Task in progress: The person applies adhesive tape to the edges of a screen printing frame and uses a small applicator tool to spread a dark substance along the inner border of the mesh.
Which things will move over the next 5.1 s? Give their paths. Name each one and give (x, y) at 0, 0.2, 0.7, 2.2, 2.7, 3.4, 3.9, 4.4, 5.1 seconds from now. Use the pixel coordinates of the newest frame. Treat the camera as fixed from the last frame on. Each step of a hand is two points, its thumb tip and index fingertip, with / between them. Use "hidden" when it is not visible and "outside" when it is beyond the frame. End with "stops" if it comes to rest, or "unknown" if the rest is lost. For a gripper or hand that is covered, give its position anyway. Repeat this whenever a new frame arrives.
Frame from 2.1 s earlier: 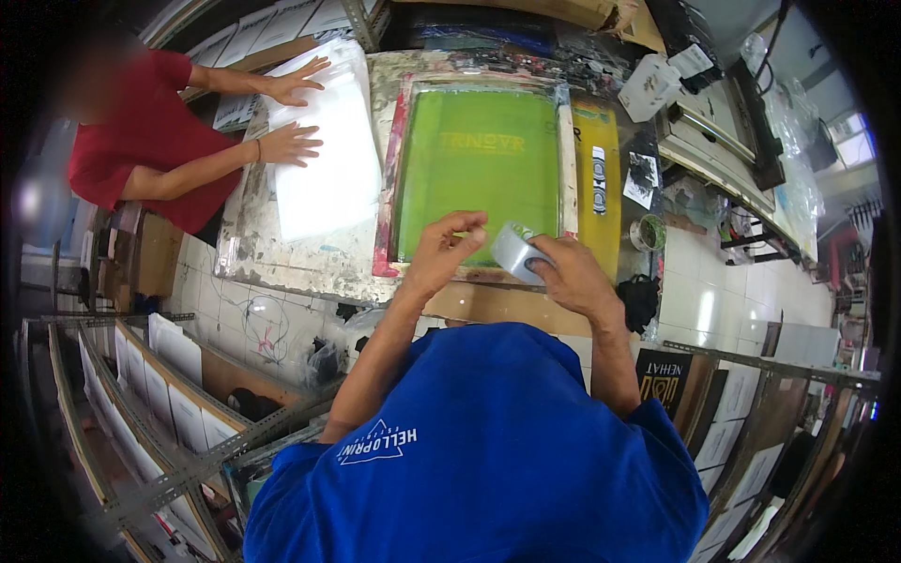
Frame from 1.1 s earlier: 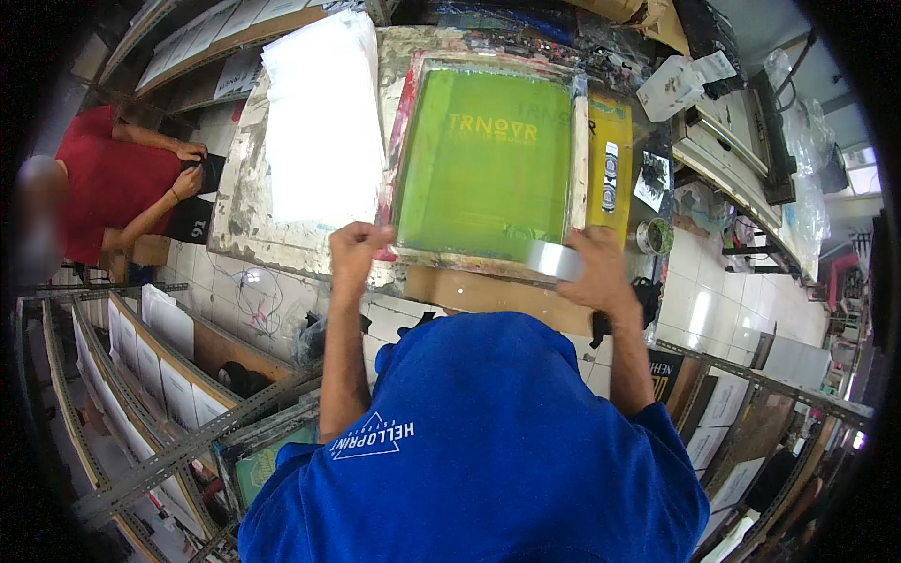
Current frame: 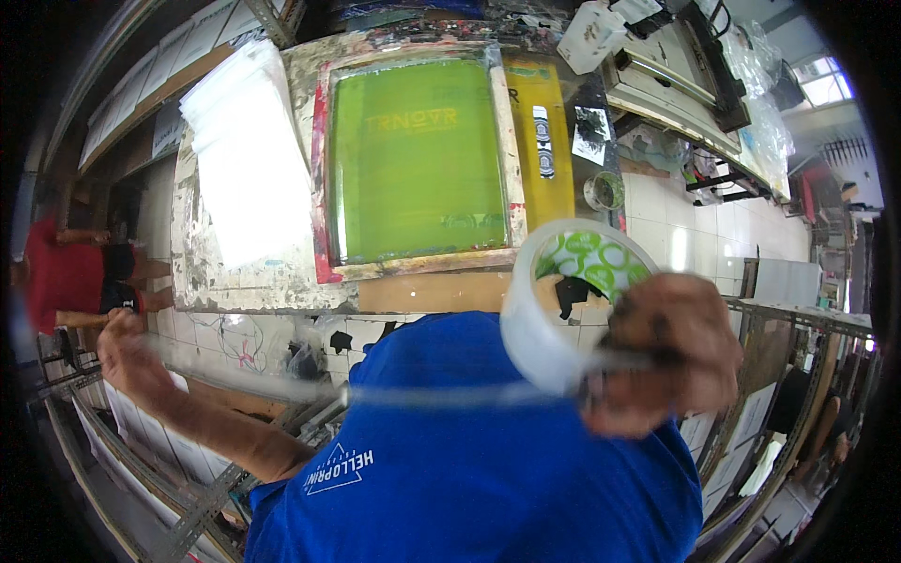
roll of clear adhesive tape: (581, 308) (601, 416) (605, 279) (585, 247) stops
small black cloth applicator: (570, 291) (570, 291) (570, 291) (570, 291) (570, 291) (570, 291) (584, 279) (582, 279) (431, 215)
left hand: (116, 331)/(124, 324) (95, 402)/(97, 388) (91, 426)/(88, 414) (336, 260)/(327, 268) (339, 264)/(334, 264) (343, 263)/(337, 257) (343, 260)/(327, 252) (378, 279)/(353, 251) (384, 280)/(356, 264)
right hand: (583, 378)/(598, 370) (583, 498)/(604, 512) (601, 331)/(650, 326) (510, 242)/(516, 247) (505, 243)/(517, 242) (500, 243)/(514, 237) (596, 274)/(629, 271) (593, 274)/(608, 261) (465, 222)/(468, 207)

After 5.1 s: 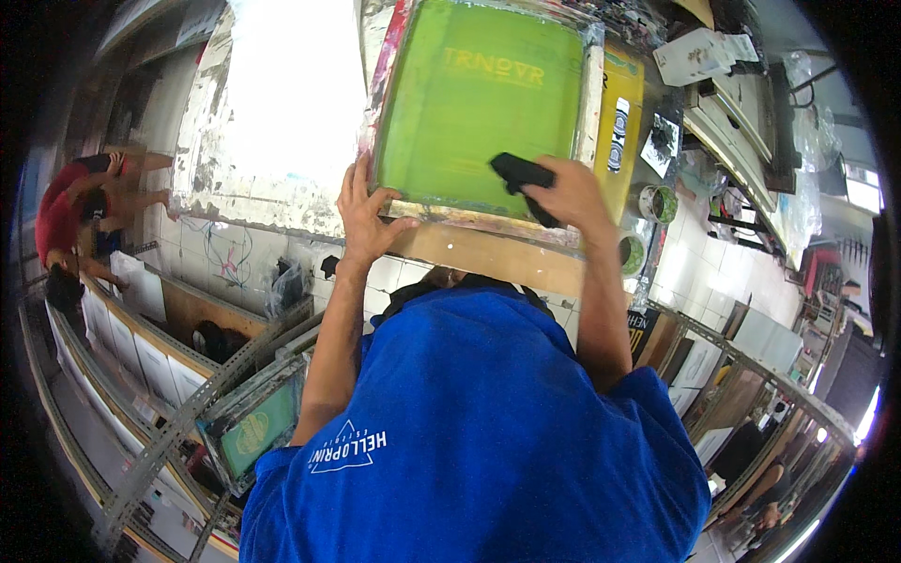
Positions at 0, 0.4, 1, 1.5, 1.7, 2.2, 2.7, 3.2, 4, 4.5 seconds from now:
small black cloth applicator: (522, 177) (527, 202) (390, 181) (395, 185) (403, 188) (462, 189) (519, 200) (527, 191) (391, 173) (526, 205)
left hand: (422, 222)/(395, 196) (425, 221)/(391, 191) (427, 222)/(376, 170) (424, 221)/(372, 168) (428, 219)/(384, 168) (426, 223)/(407, 197) (424, 222)/(407, 197) (423, 223)/(406, 198) (423, 221)/(385, 179) (420, 222)/(399, 198)
right hand: (530, 189)/(536, 174) (546, 210)/(546, 200) (399, 182)/(390, 176) (395, 185)/(401, 186) (412, 186)/(420, 183) (484, 191)/(481, 184) (564, 204)/(561, 197) (573, 182)/(567, 179) (404, 181)/(402, 177) (567, 200)/(559, 187)

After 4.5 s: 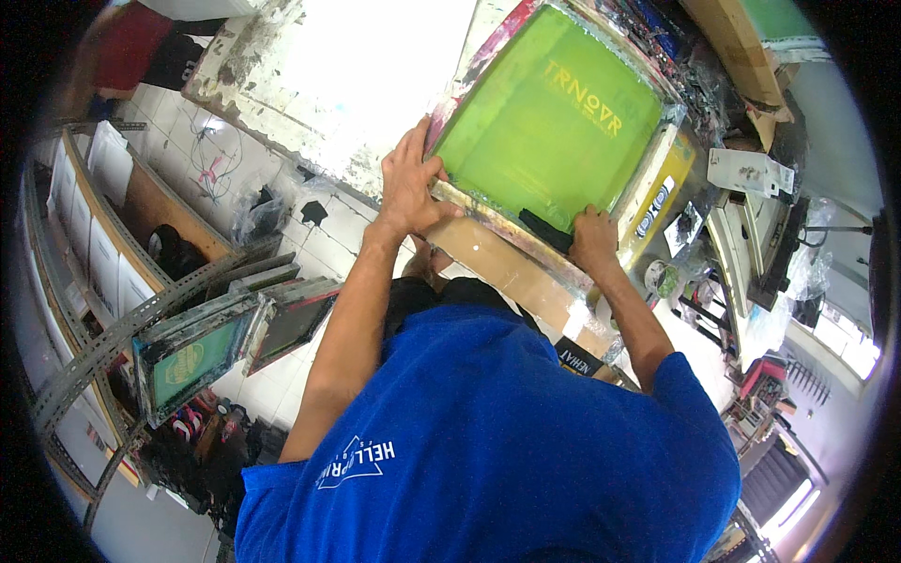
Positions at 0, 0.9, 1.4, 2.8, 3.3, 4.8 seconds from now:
roll of clear adhesive tape: (618, 309) (618, 309) (618, 309) (618, 309) (618, 309) (542, 240)
small black cloth applicator: (549, 232) (450, 163) (548, 217) (659, 352) (595, 339) (640, 364)
left hand: (454, 211)/(444, 179) (453, 212)/(436, 175) (455, 210)/(437, 172) (492, 243)/(513, 219) (510, 236)/(525, 216) (495, 192)/(488, 194)
right hand: (584, 242)/(582, 228) (462, 167)/(458, 158) (580, 232)/(580, 220) (648, 359)/(655, 355) (595, 333)/(613, 334) (553, 270)/(571, 237)

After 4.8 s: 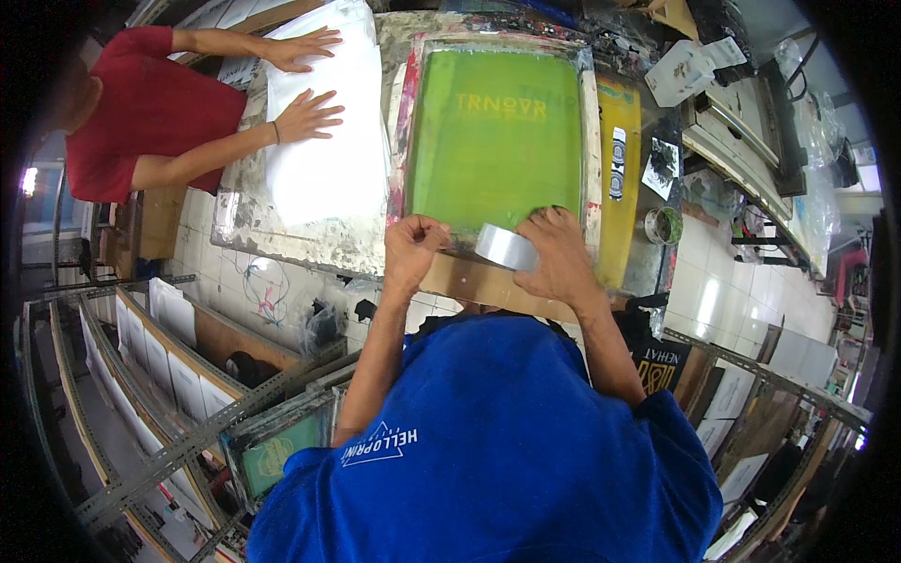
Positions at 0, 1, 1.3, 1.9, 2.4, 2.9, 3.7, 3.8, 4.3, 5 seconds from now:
roll of clear adhesive tape: (507, 248) (613, 252) (615, 257) (682, 436) (651, 246) (640, 266) stops
left hand: (447, 228)/(444, 232) (395, 238)/(390, 246) (326, 234)/(325, 238) (94, 391)/(95, 377) (107, 377)/(112, 360) (121, 353)/(124, 338) (408, 227)/(402, 235) (410, 227)/(401, 236) (411, 224)/(390, 216) (419, 253)/(423, 227)
right hand: (522, 268)/(521, 232) (604, 249)/(609, 234) (619, 258)/(620, 246) (641, 440)/(688, 440) (646, 252)/(657, 252) (628, 269)/(654, 249) (579, 246)/(583, 249) (574, 244)/(578, 248) (569, 241)/(588, 231) (554, 267)/(547, 240)

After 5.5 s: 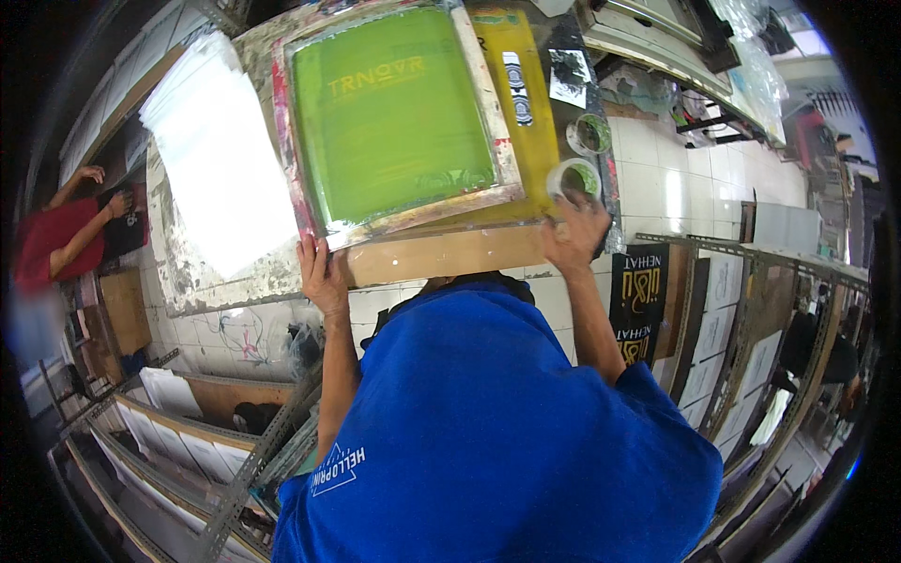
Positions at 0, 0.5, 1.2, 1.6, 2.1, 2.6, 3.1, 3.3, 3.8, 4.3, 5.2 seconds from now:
screen printing frame with green mesh: (391, 114) (392, 114) (387, 114) (378, 115) (375, 117) (378, 113) (385, 111) (389, 109) (387, 110) (362, 118) (384, 110)
small black cloth applicator: (601, 234) (619, 238) (521, 194) (430, 204) (358, 228) (336, 235) (486, 193) (511, 184) (583, 224) (562, 220) (573, 223)
left hand: (335, 252)/(323, 237) (332, 252)/(320, 237) (339, 251)/(324, 236) (346, 249)/(327, 239) (343, 248)/(318, 235) (345, 249)/(317, 234) (337, 251)/(315, 236) (339, 250)/(315, 235) (399, 237)/(383, 215) (428, 229)/(435, 201) (327, 189)/(285, 183)
right hand: (544, 223)/(556, 199) (629, 238)/(633, 223) (536, 204)/(533, 190) (457, 201)/(453, 195) (387, 224)/(391, 216) (360, 236)/(360, 228) (495, 197)/(496, 186) (515, 189)/(516, 177) (581, 233)/(586, 215) (571, 229)/(572, 210) (479, 177)/(476, 201)

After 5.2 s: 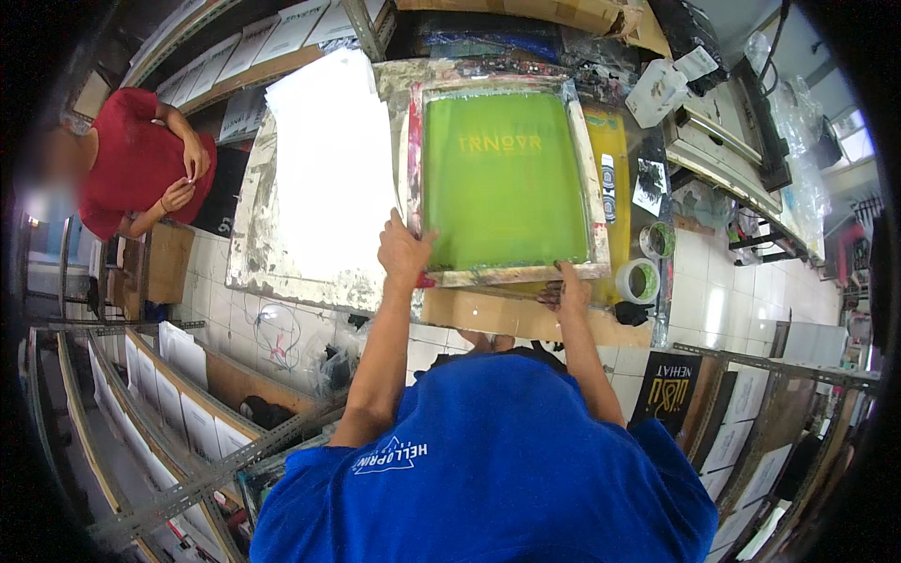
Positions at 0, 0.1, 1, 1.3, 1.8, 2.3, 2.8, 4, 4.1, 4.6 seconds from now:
screen printing frame with green mesh: (504, 179) (510, 177) (523, 205) (520, 199) (513, 191) (498, 183) (502, 182) (505, 177) (508, 178) (515, 183)
left hand: (430, 230)/(394, 212) (441, 242)/(408, 227) (462, 264)/(480, 275) (481, 269)/(499, 279) (473, 257)/(491, 271) (450, 247)/(473, 262) (472, 255)/(488, 271) (473, 277)/(469, 246) (474, 274)/(470, 246) (471, 270)/(467, 246)
right hand: (562, 258)/(553, 279) (573, 259)/(566, 279) (622, 236)/(631, 212) (621, 213)/(628, 195) (612, 206)/(625, 197) (599, 194)/(610, 184) (605, 187)/(614, 178) (578, 265)/(604, 245) (581, 266)/(604, 245) (633, 313)/(647, 293)

